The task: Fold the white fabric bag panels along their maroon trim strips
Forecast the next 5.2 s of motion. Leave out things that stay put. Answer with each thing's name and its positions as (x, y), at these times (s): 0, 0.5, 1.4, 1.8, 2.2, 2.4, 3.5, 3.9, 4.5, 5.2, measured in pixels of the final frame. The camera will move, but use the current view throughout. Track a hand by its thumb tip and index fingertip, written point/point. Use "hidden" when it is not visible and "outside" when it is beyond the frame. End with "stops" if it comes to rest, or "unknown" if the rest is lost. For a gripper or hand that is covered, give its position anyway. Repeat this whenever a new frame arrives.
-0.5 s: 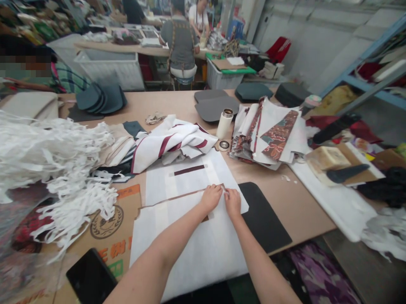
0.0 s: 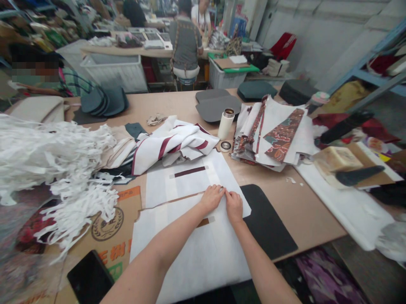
white fabric panel with brown strip: (190, 245) (192, 245) (195, 245) (197, 245) (198, 244) (198, 243) (200, 243) (199, 244) (198, 246) (189, 250)
left hand: (222, 194)/(225, 190) (222, 194)/(224, 189) (224, 198)/(228, 195) (219, 190)/(220, 188) (214, 190)/(215, 190) (214, 192)/(214, 192) (202, 195)/(203, 194) (201, 198)/(202, 196) (187, 204)/(190, 201) (163, 206)/(166, 206)
right hand: (228, 196)/(225, 190) (229, 196)/(227, 191) (233, 200)/(228, 194) (232, 196)/(228, 198) (224, 188)/(219, 187) (224, 189)/(219, 188) (209, 193)/(207, 191) (209, 195)/(206, 194) (206, 200)/(200, 198) (176, 204)/(174, 202)

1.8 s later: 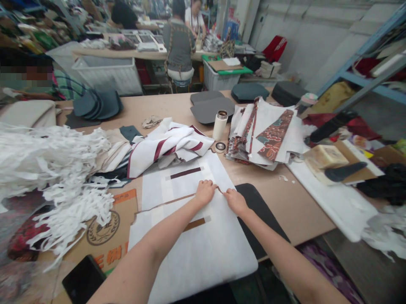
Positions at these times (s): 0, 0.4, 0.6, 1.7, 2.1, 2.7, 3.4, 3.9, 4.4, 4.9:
white fabric panel with brown strip: (193, 245) (195, 244) (195, 243) (196, 243) (196, 243) (195, 245) (186, 250) (184, 251) (184, 253) (186, 250)
left hand: (214, 190)/(216, 188) (210, 190)/(211, 190) (209, 192)/(210, 192) (198, 195)/(199, 194) (197, 198)/(198, 197) (184, 205)/(186, 201) (160, 207)/(162, 207) (153, 211)/(157, 210) (153, 213)/(157, 213) (141, 214)/(145, 214)
right hand: (227, 195)/(224, 197) (220, 188)/(215, 186) (219, 189)/(215, 188) (205, 193)/(203, 192) (205, 195)/(202, 194) (202, 200)/(196, 198) (172, 205)/(170, 203) (164, 209)/(161, 209) (161, 212)/(159, 212) (168, 207)/(166, 208)

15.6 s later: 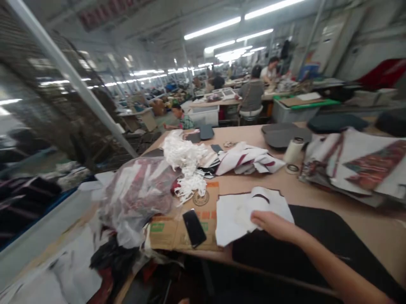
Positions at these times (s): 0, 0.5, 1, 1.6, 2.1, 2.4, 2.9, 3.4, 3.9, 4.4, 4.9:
white fabric panel with maroon strip: (251, 215) (262, 243) (264, 243) (268, 250) (267, 245) (263, 244) (263, 241) (263, 240) (266, 242) stops
right hand: (257, 231)/(258, 237) (295, 223)/(296, 222) (297, 224)/(299, 228) (309, 228)/(309, 228) (300, 223)/(299, 223) (298, 218)/(295, 218) (298, 219)/(293, 214) (298, 221)/(291, 214) (305, 226)/(298, 221) (305, 227)/(298, 219) (298, 218)/(290, 213)

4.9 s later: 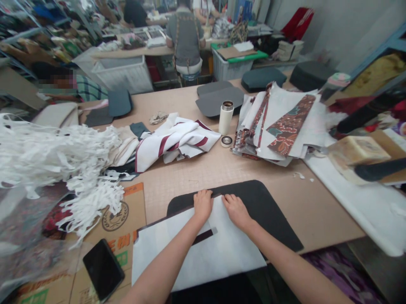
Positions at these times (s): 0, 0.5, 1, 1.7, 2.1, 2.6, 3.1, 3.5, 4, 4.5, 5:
white fabric panel with maroon strip: (197, 248) (197, 250) (199, 250) (195, 251) (197, 253) (206, 246) (204, 249) stops
left hand: (212, 197)/(212, 193) (208, 203)/(209, 200) (202, 211)/(203, 204) (181, 221)/(185, 214) (170, 222)/(173, 220) (175, 218)/(178, 212) (172, 224)/(176, 217) (161, 227)/(165, 222) (153, 230)/(158, 227) (151, 235)/(151, 231) (150, 240)/(154, 231)
right hand: (228, 201)/(222, 198) (222, 197)/(214, 193) (215, 206)/(209, 203) (201, 214)/(195, 210) (216, 204)/(214, 203) (200, 208)/(194, 204) (184, 221)/(178, 216) (185, 220)/(179, 216) (179, 222)/(176, 222) (159, 220)/(161, 221) (159, 229)/(153, 227)

